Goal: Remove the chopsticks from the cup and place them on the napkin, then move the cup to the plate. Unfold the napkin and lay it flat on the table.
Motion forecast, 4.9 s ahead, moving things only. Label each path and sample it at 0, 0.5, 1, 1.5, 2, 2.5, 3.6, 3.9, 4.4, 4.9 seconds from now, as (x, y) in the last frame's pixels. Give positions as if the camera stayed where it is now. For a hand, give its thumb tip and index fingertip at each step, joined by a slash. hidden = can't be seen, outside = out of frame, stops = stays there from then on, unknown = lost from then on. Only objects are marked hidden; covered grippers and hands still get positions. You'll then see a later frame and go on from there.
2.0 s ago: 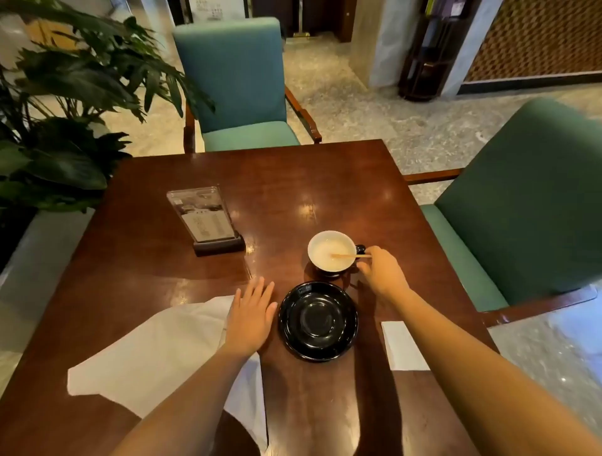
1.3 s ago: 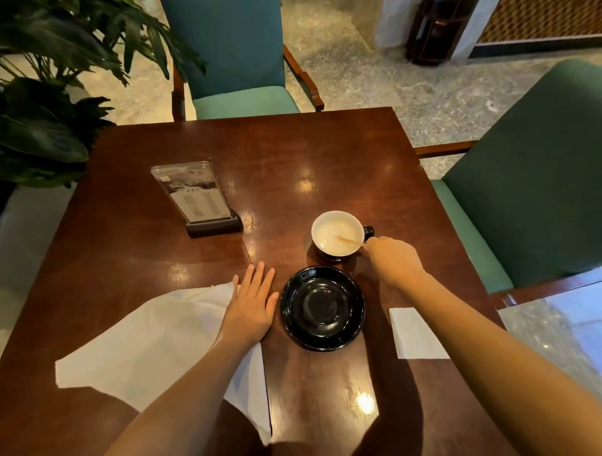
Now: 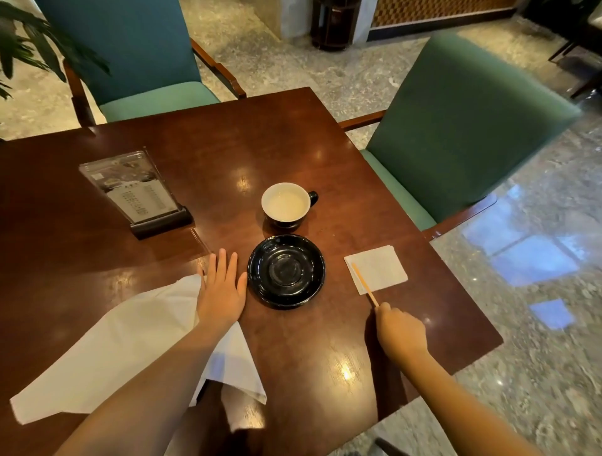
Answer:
black cup with white interior: (286, 205) (286, 205) (286, 204) (286, 202) (292, 207) (288, 256) (280, 261) stops
large white cloth napkin: (136, 348) (136, 348) (136, 348) (136, 348) (136, 348) (136, 348) (136, 348) (136, 348) (135, 399) (74, 390)
left hand: (243, 271)/(232, 251) (243, 274)/(233, 254) (243, 275)/(232, 258) (243, 272)/(232, 257) (243, 272)/(231, 255) (231, 282)/(216, 263) (224, 281)/(210, 259) (144, 309)/(136, 272) (84, 355)/(98, 342) outside/(12, 355)
right hand: (376, 307)/(380, 315) (363, 269)/(374, 276) (310, 190)/(306, 196) (308, 192)/(315, 203) (316, 197)/(326, 209) (311, 238)/(324, 248) (305, 230)/(305, 228) (218, 275)/(220, 261) (128, 342)/(116, 321) (23, 262)/(24, 271)

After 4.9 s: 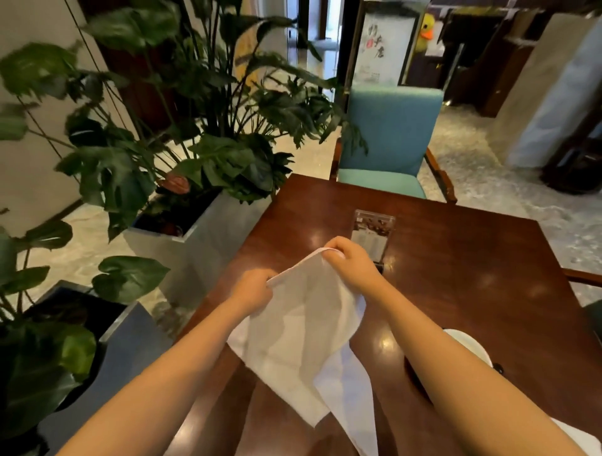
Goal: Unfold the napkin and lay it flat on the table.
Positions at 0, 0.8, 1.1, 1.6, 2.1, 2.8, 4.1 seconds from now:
large white cloth napkin: (303, 334) (296, 331) (293, 338) (301, 325) (288, 383) (305, 349) (305, 349)
left hand: (266, 289)/(277, 290) (258, 243)/(250, 247) (275, 254)/(274, 263) (229, 172)/(235, 199) (253, 228)/(257, 240) (261, 247)/(262, 253) (229, 316)/(221, 293)
right hand: (326, 249)/(321, 254) (368, 245)/(366, 246) (316, 241)/(316, 227) (318, 194)/(307, 216) (313, 258)/(310, 261) (382, 267)/(386, 279) (268, 340)/(277, 324)

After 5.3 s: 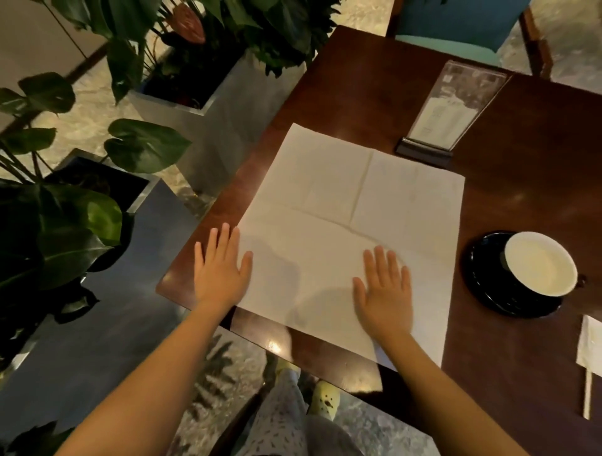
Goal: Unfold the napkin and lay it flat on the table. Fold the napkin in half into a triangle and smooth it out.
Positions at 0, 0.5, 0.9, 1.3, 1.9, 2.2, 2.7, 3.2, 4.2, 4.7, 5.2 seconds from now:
large white cloth napkin: (348, 240) (348, 240) (348, 240) (348, 240) (344, 240) (342, 233) (327, 209) (311, 189) (321, 192) stops
left hand: (248, 252)/(233, 228) (322, 257)/(321, 230) (329, 247)/(320, 221) (309, 252)/(298, 223) (381, 327)/(379, 317) (362, 270)/(363, 276) (306, 177)/(304, 176) (279, 140)/(282, 141) (313, 177)/(306, 157) (308, 209)/(301, 194) (248, 265)/(252, 239)
right hand: (359, 278)/(370, 251) (363, 274)/(373, 250) (385, 265)/(391, 237) (398, 345)/(398, 309) (413, 318)/(410, 312) (424, 271)/(425, 272) (355, 136)/(352, 143) (316, 122)/(313, 125) (387, 179)/(400, 169) (321, 198)/(321, 189) (329, 203)/(330, 182)

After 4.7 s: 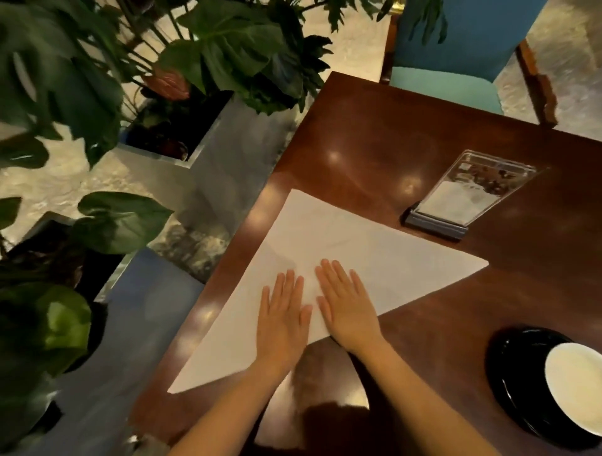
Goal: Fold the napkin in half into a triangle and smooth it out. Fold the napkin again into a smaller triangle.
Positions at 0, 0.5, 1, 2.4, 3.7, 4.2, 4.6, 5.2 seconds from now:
large white cloth napkin: (315, 273) (315, 273) (321, 286) (360, 270) (364, 268) (364, 268) (352, 282) (342, 300)
left hand: (308, 302)/(299, 277) (238, 377)/(242, 339) (204, 396)/(233, 361) (307, 210)/(307, 200) (317, 248)/(313, 219) (319, 287)/(310, 258) (287, 272)/(280, 240) (302, 352)/(304, 354)
right hand: (322, 289)/(321, 270) (332, 300)/(332, 264) (349, 319)/(346, 287) (365, 320)/(368, 340) (350, 352)/(354, 317) (351, 346)/(354, 314) (314, 367)/(316, 336) (368, 373)/(361, 359)

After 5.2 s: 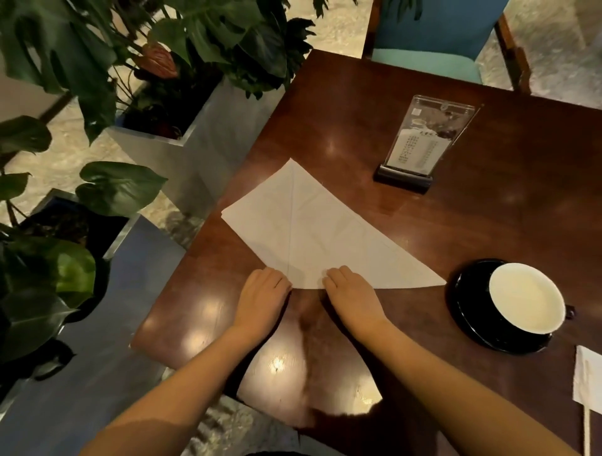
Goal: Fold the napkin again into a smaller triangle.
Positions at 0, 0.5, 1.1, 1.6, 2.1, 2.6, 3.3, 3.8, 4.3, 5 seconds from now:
large white cloth napkin: (315, 240) (293, 249) (290, 230) (276, 222) (280, 226) (272, 215) (272, 215) (272, 215) (272, 215) (282, 232)
left hand: (284, 291)/(285, 291) (248, 287)/(246, 290) (252, 285)/(247, 288) (250, 276)/(249, 287) (248, 266)/(246, 258) (276, 259)/(262, 243) (279, 262)/(263, 242) (276, 262)/(262, 242) (275, 258)/(261, 241) (219, 229)/(216, 227)
right hand: (343, 307)/(335, 294) (374, 299)/(366, 290) (354, 198)/(355, 201) (303, 177)/(312, 182) (305, 161)/(306, 161) (264, 217)/(258, 203) (280, 156)/(285, 138) (281, 240)/(282, 221) (314, 189)/(322, 171) (348, 227)/(346, 227)

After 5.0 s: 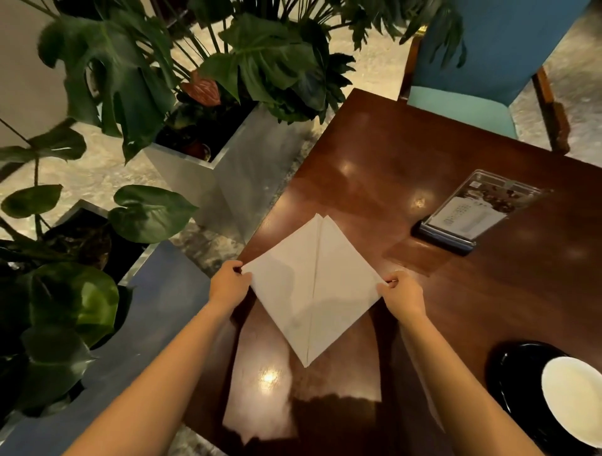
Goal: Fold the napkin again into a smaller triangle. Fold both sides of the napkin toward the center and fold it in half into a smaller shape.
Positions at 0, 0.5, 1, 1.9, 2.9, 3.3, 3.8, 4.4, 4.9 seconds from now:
large white cloth napkin: (315, 284) (319, 281) (324, 271) (339, 214) (329, 285) (324, 285) (329, 289) (326, 287) (339, 299)
left hand: (248, 271)/(245, 267) (255, 266)/(252, 255) (256, 256)/(258, 243) (264, 192)/(267, 189) (306, 258)/(306, 249) (308, 255)/(313, 254) (326, 264)/(323, 251) (319, 260)/(314, 261) (313, 274)/(312, 276)
right hand: (383, 285)/(381, 284) (386, 280)/(387, 276) (396, 259)/(397, 248) (417, 206)/(410, 202) (352, 254)/(348, 257) (332, 244)/(329, 246) (329, 243)/(325, 243) (343, 294)/(351, 271) (380, 274)/(388, 249)

